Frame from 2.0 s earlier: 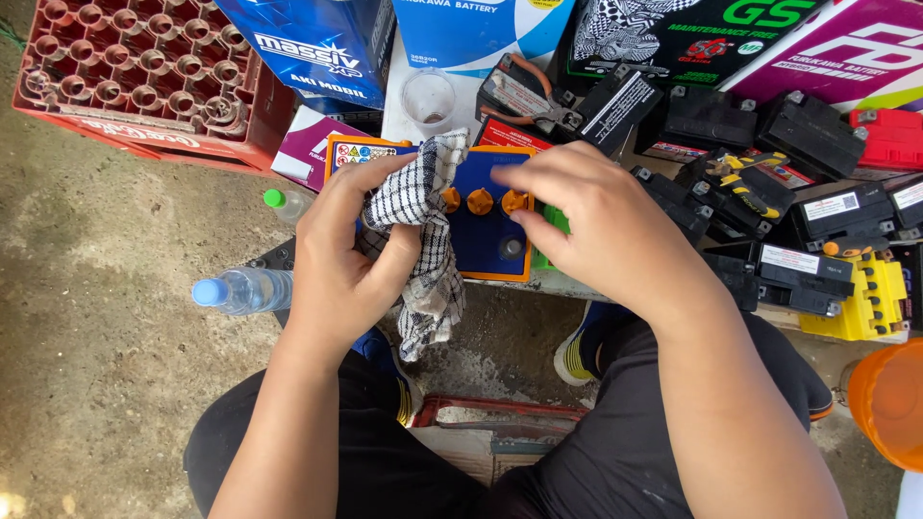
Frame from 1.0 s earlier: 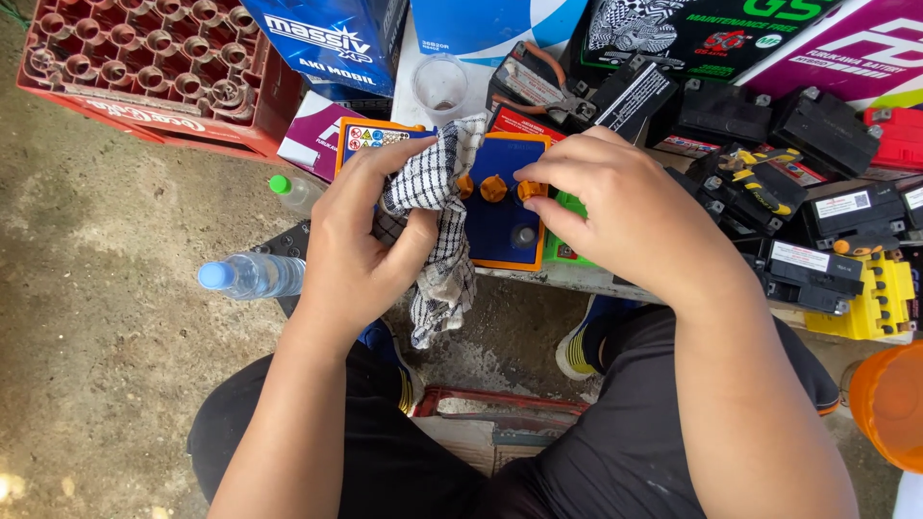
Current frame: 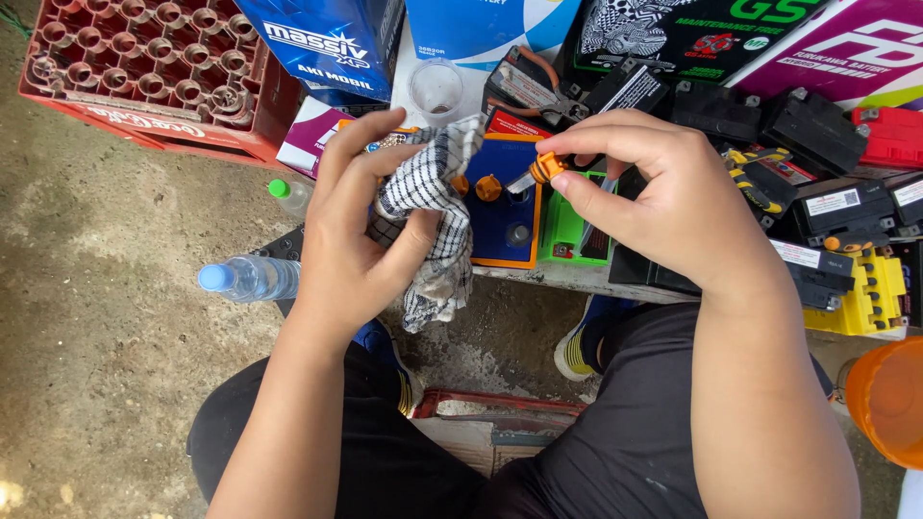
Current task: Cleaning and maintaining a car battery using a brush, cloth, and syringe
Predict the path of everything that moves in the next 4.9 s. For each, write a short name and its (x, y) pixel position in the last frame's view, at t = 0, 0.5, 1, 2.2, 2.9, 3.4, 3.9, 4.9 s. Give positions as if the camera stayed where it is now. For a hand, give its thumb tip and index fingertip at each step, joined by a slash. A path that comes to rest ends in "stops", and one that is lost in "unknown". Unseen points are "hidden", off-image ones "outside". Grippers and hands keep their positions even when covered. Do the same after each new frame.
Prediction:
black and white checkered cloth: (436, 216) (388, 195) (402, 207) stops
orange battery vent cap: (545, 169) (575, 139) (586, 176) (588, 222) (552, 300) (536, 312) (519, 305) (494, 291)
clear plastic syringe: (596, 213) (596, 213) (596, 213) (596, 213) (596, 213) (596, 213) (596, 213) (596, 193)
left hand: (436, 214)/(420, 152) (364, 134)/(329, 58) (359, 138)/(325, 85) (594, 369)/(587, 353) (549, 334)/(569, 327) (525, 331)/(553, 327) (510, 319)/(523, 314) (495, 304)/(487, 289)
right hand: (561, 187)/(547, 150) (588, 160)/(577, 120) (600, 199)/(595, 164) (590, 257)/(606, 225) (549, 330)/(570, 300) (533, 337)/(553, 320) (523, 339)/(537, 317) (560, 251)/(581, 197)

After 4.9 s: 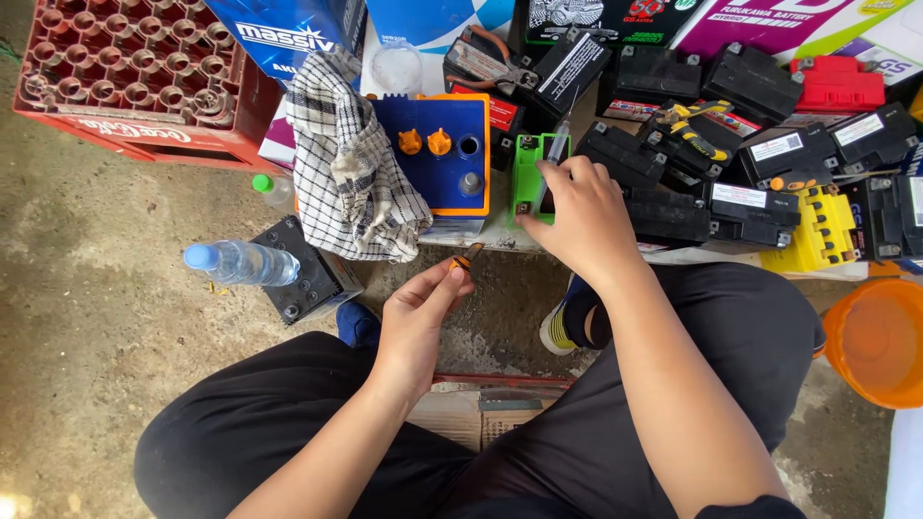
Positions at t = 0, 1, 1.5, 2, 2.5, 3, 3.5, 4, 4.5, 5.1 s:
orange battery vent cap: (460, 262) (436, 277) (442, 277) (451, 280) stops
clear plastic syringe: (552, 161) (529, 346) (521, 350) (521, 341) (521, 339) (520, 341) stops
left hand: (460, 273)/(456, 263) (434, 292)/(431, 274) (437, 292)/(437, 266) (444, 290)/(448, 268) (446, 292)/(453, 270) stops
right hand: (526, 223)/(542, 169) (551, 389)/(531, 330) (556, 390)/(520, 335) (558, 378)/(523, 322) (557, 375)/(523, 320) (554, 375)/(521, 321) (555, 374)/(522, 322) (553, 374)/(521, 323) (551, 376)/(522, 323) (545, 379)/(518, 325)

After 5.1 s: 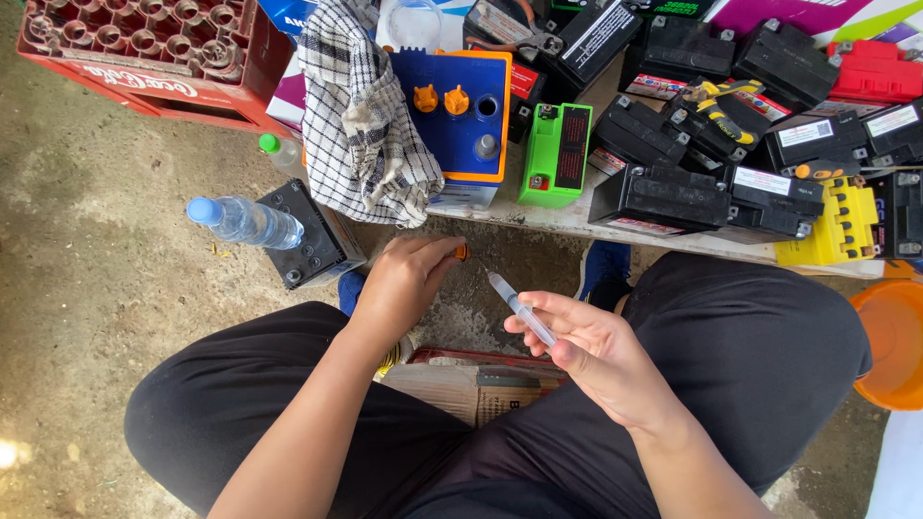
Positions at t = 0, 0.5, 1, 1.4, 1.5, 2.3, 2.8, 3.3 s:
clear plastic syringe: (522, 310) (520, 310) (520, 310) (519, 308) (520, 307) (520, 306) (532, 301) (577, 169)
right hand: (550, 347)/(524, 294) (547, 345)/(523, 295) (544, 346)/(521, 294) (543, 343)/(522, 293) (544, 340)/(524, 292) (544, 337)/(524, 294) (556, 341)/(534, 293) (570, 237)/(570, 176)

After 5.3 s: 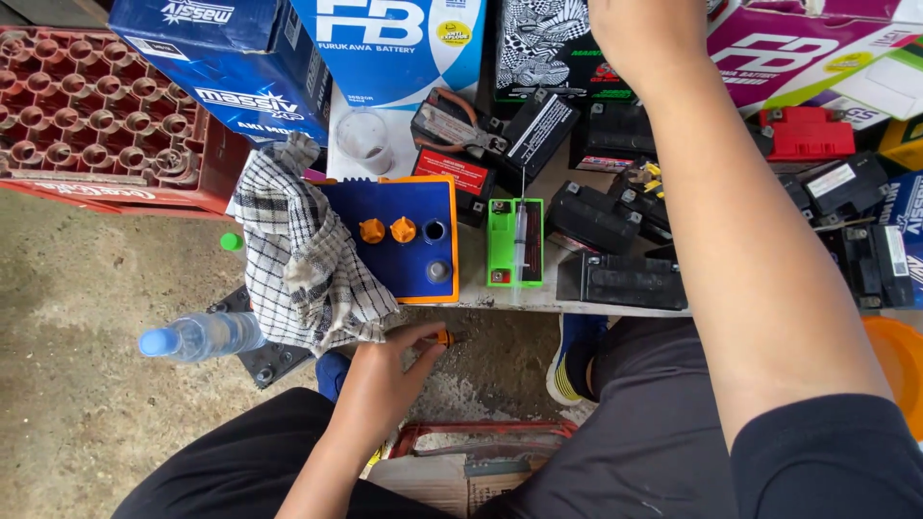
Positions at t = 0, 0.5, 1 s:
orange battery vent cap: (444, 337) (446, 342) (446, 386)
green and white toothbrush: hidden (624, 147) (499, 401)
left hand: (436, 355)/(440, 326) (438, 360)/(437, 332) (445, 406)/(436, 378)
right hand: outside (631, 182)/(639, 157) (516, 442)/(511, 408)

